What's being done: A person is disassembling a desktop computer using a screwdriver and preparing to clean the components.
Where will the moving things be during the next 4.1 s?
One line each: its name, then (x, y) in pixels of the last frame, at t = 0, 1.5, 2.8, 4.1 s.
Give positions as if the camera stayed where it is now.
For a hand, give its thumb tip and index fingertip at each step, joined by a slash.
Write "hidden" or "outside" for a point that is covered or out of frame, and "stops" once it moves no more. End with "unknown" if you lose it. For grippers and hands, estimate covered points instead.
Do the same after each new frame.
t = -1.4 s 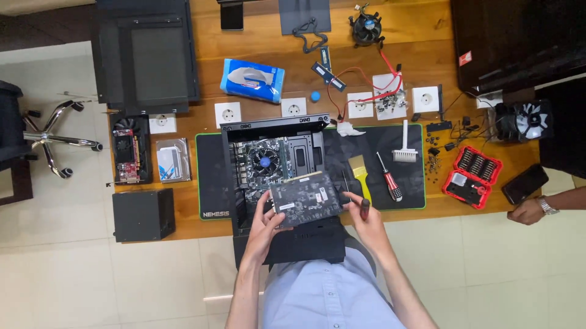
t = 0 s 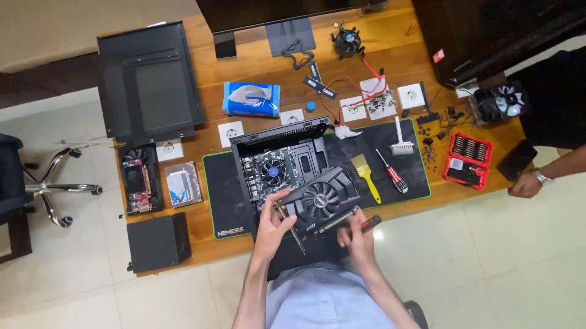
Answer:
black MSI graphics card: (322, 201) (197, 207) (196, 181) (200, 174)
small red and black screwdriver: (364, 227) (222, 208) (215, 181) (219, 178)
left hand: (295, 216)/(288, 194) (201, 224)/(192, 216) (184, 200)/(197, 202) (177, 198)/(190, 205)
right hand: (354, 214)/(346, 218) (212, 228)/(221, 203) (202, 192)/(217, 174) (205, 186)/(220, 170)

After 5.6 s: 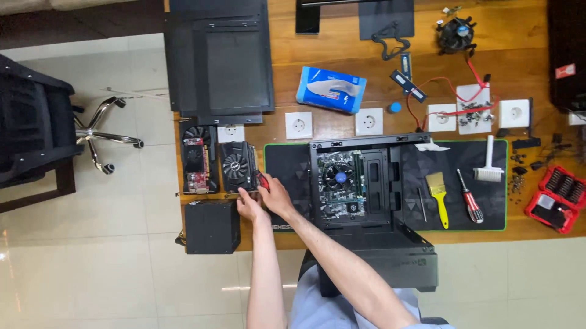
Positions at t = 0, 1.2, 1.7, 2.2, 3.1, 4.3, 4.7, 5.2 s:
small red and black screwdriver: (262, 180) (412, 220) (451, 235) (442, 236) (446, 238) (419, 208) (420, 208) (425, 205)
left hand: (240, 186)/(243, 190) (410, 254)/(409, 252) (439, 245)/(437, 238) (429, 247)/(431, 242) (443, 246)/(442, 243) (440, 238)/(431, 241) (441, 242)/(434, 243) (377, 243)/(377, 241)
right hand: (258, 187)/(260, 173) (409, 226)/(400, 220) (450, 232)/(453, 234) (440, 228)/(452, 243) (463, 232)/(450, 225) (420, 223)/(429, 220) (425, 224)/(430, 229) (422, 233)/(417, 232)

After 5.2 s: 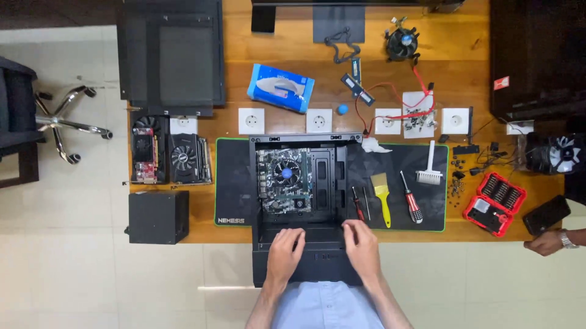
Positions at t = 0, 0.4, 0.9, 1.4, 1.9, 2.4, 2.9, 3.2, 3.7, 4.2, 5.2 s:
left hand: (303, 235)/(304, 234) (314, 239)/(305, 242) (296, 242)/(306, 243) (296, 236)/(306, 240) (287, 234)/(306, 237) (271, 240)/(297, 242) (285, 237)/(289, 251) (289, 239)/(285, 256) (268, 239)/(275, 240) (242, 257)/(262, 260) (238, 250)/(261, 256)
right hand: (347, 227)/(343, 226) (328, 225)/(327, 226) (329, 225)/(322, 235) (336, 222)/(322, 218) (330, 217)/(326, 215) (335, 211)/(327, 207) (333, 216)/(328, 215) (339, 217)/(335, 217) (351, 218)/(357, 231) (363, 220)/(355, 247) (350, 218)/(347, 241)

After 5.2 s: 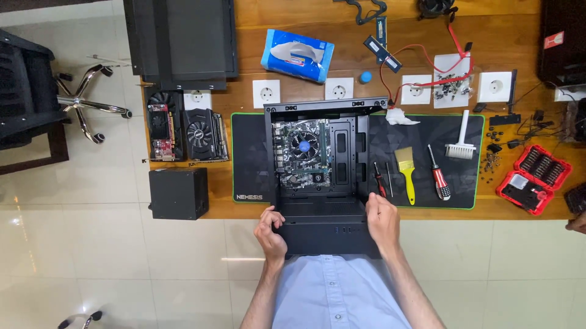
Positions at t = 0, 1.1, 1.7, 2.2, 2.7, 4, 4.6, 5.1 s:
small red and black screwdriver: (379, 181) (382, 181) (386, 182) (380, 203) (348, 207) (302, 174) stops
left hand: (256, 225)/(280, 232) (331, 207)/(339, 220) (389, 197)/(382, 206) (366, 194)/(368, 189) (329, 206)/(329, 202) (301, 171)/(302, 168) (299, 168)/(298, 166) (297, 166)/(294, 165)
right hand: (373, 193)/(369, 217) (380, 194)/(384, 186) (387, 196)/(389, 188) (393, 216)/(385, 204) (365, 207)/(359, 204) (300, 176)/(296, 171) stops

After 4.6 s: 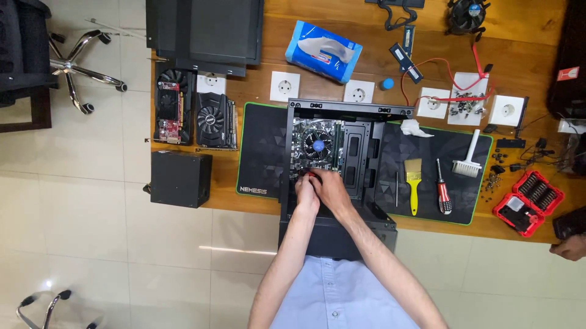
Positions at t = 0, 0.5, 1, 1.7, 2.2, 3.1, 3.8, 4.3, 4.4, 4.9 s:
small red and black screwdriver: (311, 175) (311, 175) (311, 175) (306, 173) (297, 172) hidden hidden (297, 173) stops
left hand: (308, 168)/(306, 165) (307, 166)/(302, 164) (306, 163)/(299, 162) (306, 159)/(294, 157) (301, 180)/(292, 167) (290, 178)/(286, 173) (291, 183)/(287, 172) (291, 181)/(287, 175) (292, 181)/(290, 181) (294, 181)/(290, 175)
right hand: (310, 176)/(306, 171) (310, 175)/(305, 171) (310, 176)/(305, 172) (305, 176)/(302, 175) (292, 181)/(292, 176) (294, 182)/(292, 180) (291, 187)/(286, 172) (294, 180)/(288, 175) stops

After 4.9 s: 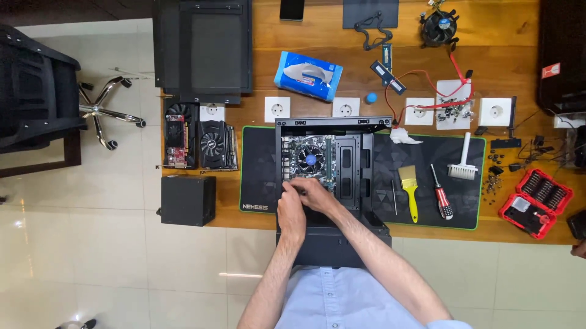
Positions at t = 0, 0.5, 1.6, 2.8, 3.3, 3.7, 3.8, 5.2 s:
left hand: (292, 194)/(289, 189) (297, 188)/(291, 190) (295, 186)/(291, 192) (293, 195)/(291, 192) (291, 198)/(287, 191) (293, 198)/(288, 191) (293, 198)/(288, 192) (307, 209)/(305, 208)

